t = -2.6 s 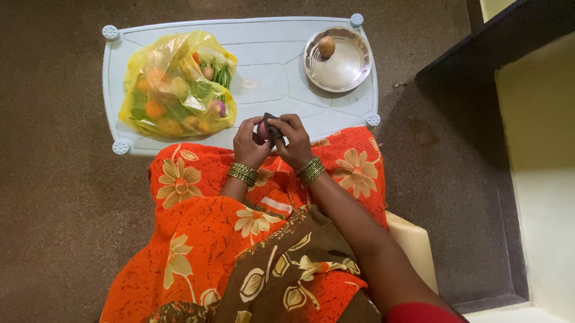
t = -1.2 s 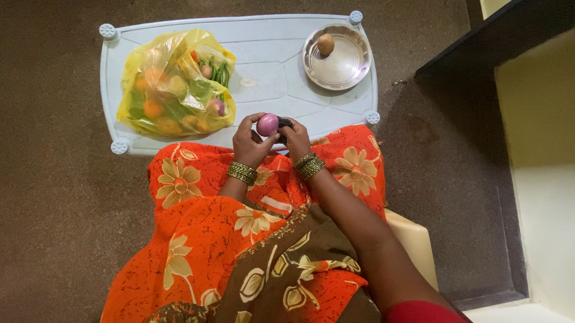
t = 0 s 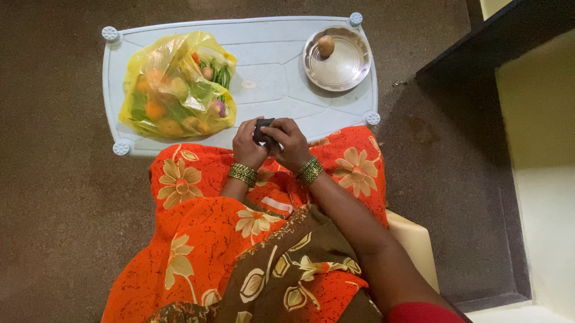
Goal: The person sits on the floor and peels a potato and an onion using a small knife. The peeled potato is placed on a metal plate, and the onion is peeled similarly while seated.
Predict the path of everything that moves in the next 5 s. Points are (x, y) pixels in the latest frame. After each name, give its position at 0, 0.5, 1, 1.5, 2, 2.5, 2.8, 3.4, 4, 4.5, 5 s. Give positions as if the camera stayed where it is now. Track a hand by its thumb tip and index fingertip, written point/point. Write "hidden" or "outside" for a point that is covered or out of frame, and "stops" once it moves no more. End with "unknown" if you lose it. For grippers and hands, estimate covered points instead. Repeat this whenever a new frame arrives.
purple onion: (261, 137) (265, 131) (267, 126) (267, 125) (269, 128) (268, 133) (263, 138) (261, 135) (268, 131) (268, 129) (265, 127)
small black scrub pad: (263, 129) (275, 125) (285, 121) (285, 124) (287, 123) (279, 128) (266, 128) (267, 127) (282, 123) stops
right hand: (268, 141)/(264, 128) (284, 132)/(273, 117) (284, 127)/(277, 117) (281, 129)/(276, 120) (288, 131)/(281, 118) (285, 134)/(277, 120) (275, 139)/(268, 126) (276, 136)/(268, 123) (285, 129)/(279, 117) (282, 128)/(277, 119) (280, 134)/(276, 123)

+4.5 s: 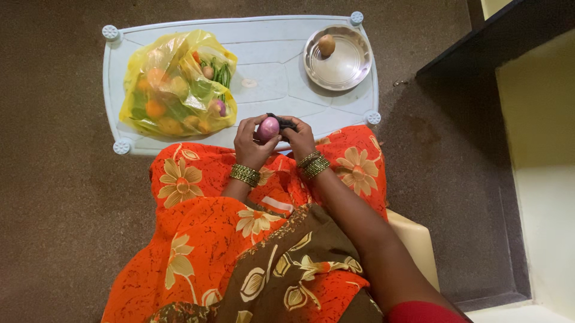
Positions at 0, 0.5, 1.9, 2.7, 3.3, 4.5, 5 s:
small black scrub pad: (285, 123) (284, 127) (268, 126) (276, 127) (281, 126) (279, 122) (271, 122)

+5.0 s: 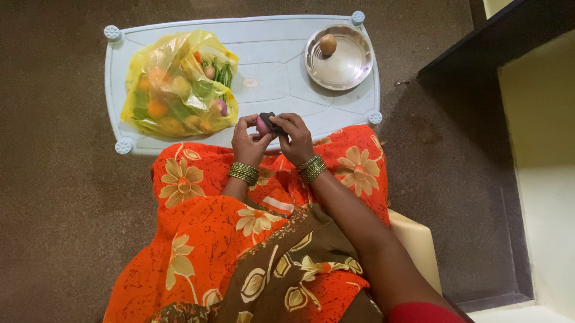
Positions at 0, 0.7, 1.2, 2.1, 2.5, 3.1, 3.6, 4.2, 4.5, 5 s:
purple onion: (263, 127) (260, 122) (262, 120) (261, 119) (259, 120) (272, 128) (275, 127) (274, 129) (275, 130) (259, 121)
small black scrub pad: (271, 122) (272, 122) (278, 121) (280, 123) (276, 124) (283, 123) (289, 121) (288, 122) (286, 122) (271, 120)
left hand: (274, 133)/(257, 116) (269, 127)/(255, 117) (266, 126)/(257, 117) (265, 122)/(255, 114) (265, 123)/(254, 116) (277, 137)/(268, 117) (279, 136)/(270, 117) (279, 137)/(269, 120) (281, 137)/(270, 121) (269, 126)/(254, 116)

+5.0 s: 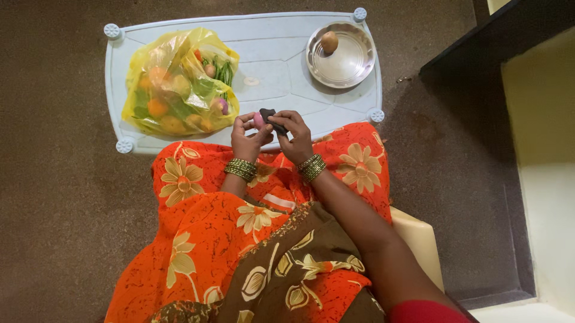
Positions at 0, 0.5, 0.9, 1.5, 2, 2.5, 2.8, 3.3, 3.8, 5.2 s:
purple onion: (261, 120) (259, 116) (267, 119) (267, 125) (263, 124) (265, 125) (271, 129) (271, 125) (267, 127) (263, 127)
small black scrub pad: (272, 119) (277, 120) (285, 117) (281, 120) (276, 126) (272, 120) (279, 123) (285, 122) (270, 117) (264, 114)
left hand: (270, 125)/(255, 115) (264, 122)/(252, 112) (269, 125)/(261, 112) (265, 129)/(259, 123) (266, 129)/(259, 122) (270, 131)/(262, 121) (274, 134)/(264, 124) (273, 131)/(264, 121) (272, 131)/(264, 120) (268, 132)/(259, 117)
right hand: (280, 131)/(271, 117) (280, 126)/(276, 112) (287, 123)/(282, 111) (288, 128)/(280, 114) (282, 138)/(275, 122) (285, 130)/(276, 119) (290, 128)/(279, 117) (289, 127)/(281, 114) (285, 125)/(275, 118) (270, 131)/(268, 120)

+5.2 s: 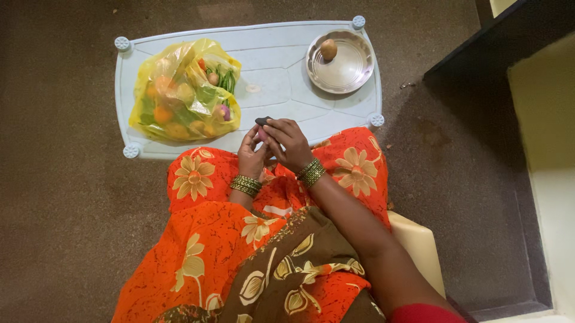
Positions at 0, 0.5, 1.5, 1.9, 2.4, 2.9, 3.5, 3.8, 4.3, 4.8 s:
purple onion: (263, 134) (259, 132) (262, 130) (259, 129) (255, 130) (259, 133) (270, 133) stops
small black scrub pad: (263, 121) (259, 120) (273, 125) (268, 123) (259, 120) (260, 122) (273, 124) (283, 125) (291, 133) (263, 131)
left hand: (268, 139)/(259, 123) (255, 133)/(255, 125) (257, 134)/(257, 125) (257, 134)/(254, 125) (255, 133)/(253, 124) (261, 135)/(257, 124) (269, 139)/(263, 125) (265, 140)/(266, 130) stops
right hand: (269, 138)/(266, 126) (267, 139)/(262, 126) (284, 137)/(273, 119) (278, 135)/(269, 120) (271, 140)/(263, 127) (273, 138)/(265, 128) (287, 130)/(275, 121) (287, 127)/(283, 119) (282, 129)/(281, 126) (288, 123)/(275, 127)

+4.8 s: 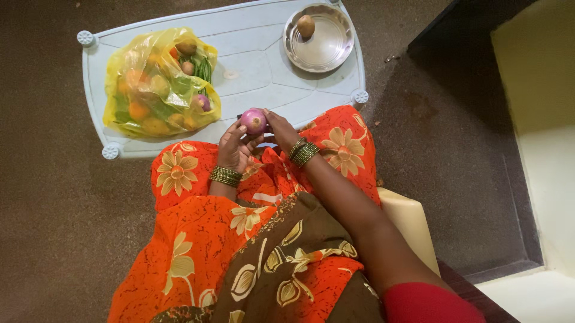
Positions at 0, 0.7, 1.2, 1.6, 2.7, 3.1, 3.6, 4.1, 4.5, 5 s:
purple onion: (253, 121) (266, 117) (275, 100) (277, 96) (281, 104) (274, 101) (284, 95) (280, 97) (278, 93) (274, 96)
small black scrub pad: (242, 118) (240, 121) (247, 105) (255, 107) (268, 98) (253, 92) (260, 100) (259, 101) (267, 104) (268, 110)
left hand: (243, 127)/(250, 117) (253, 124)/(246, 115) (253, 114)/(255, 102) (260, 113)/(254, 95) (270, 102)/(266, 93) (258, 94)/(251, 87) (268, 106)/(260, 95) (267, 109)/(259, 97) (274, 117)/(268, 100) (276, 124)/(273, 103)
right hand: (267, 108)/(255, 113) (279, 104)/(265, 111) (290, 90)/(277, 90) (294, 90)/(283, 81) (284, 100)/(279, 87) (286, 98)/(279, 84) (298, 90)/(287, 82) (292, 93)/(286, 88) (287, 94)/(286, 85) (286, 94)/(277, 83)

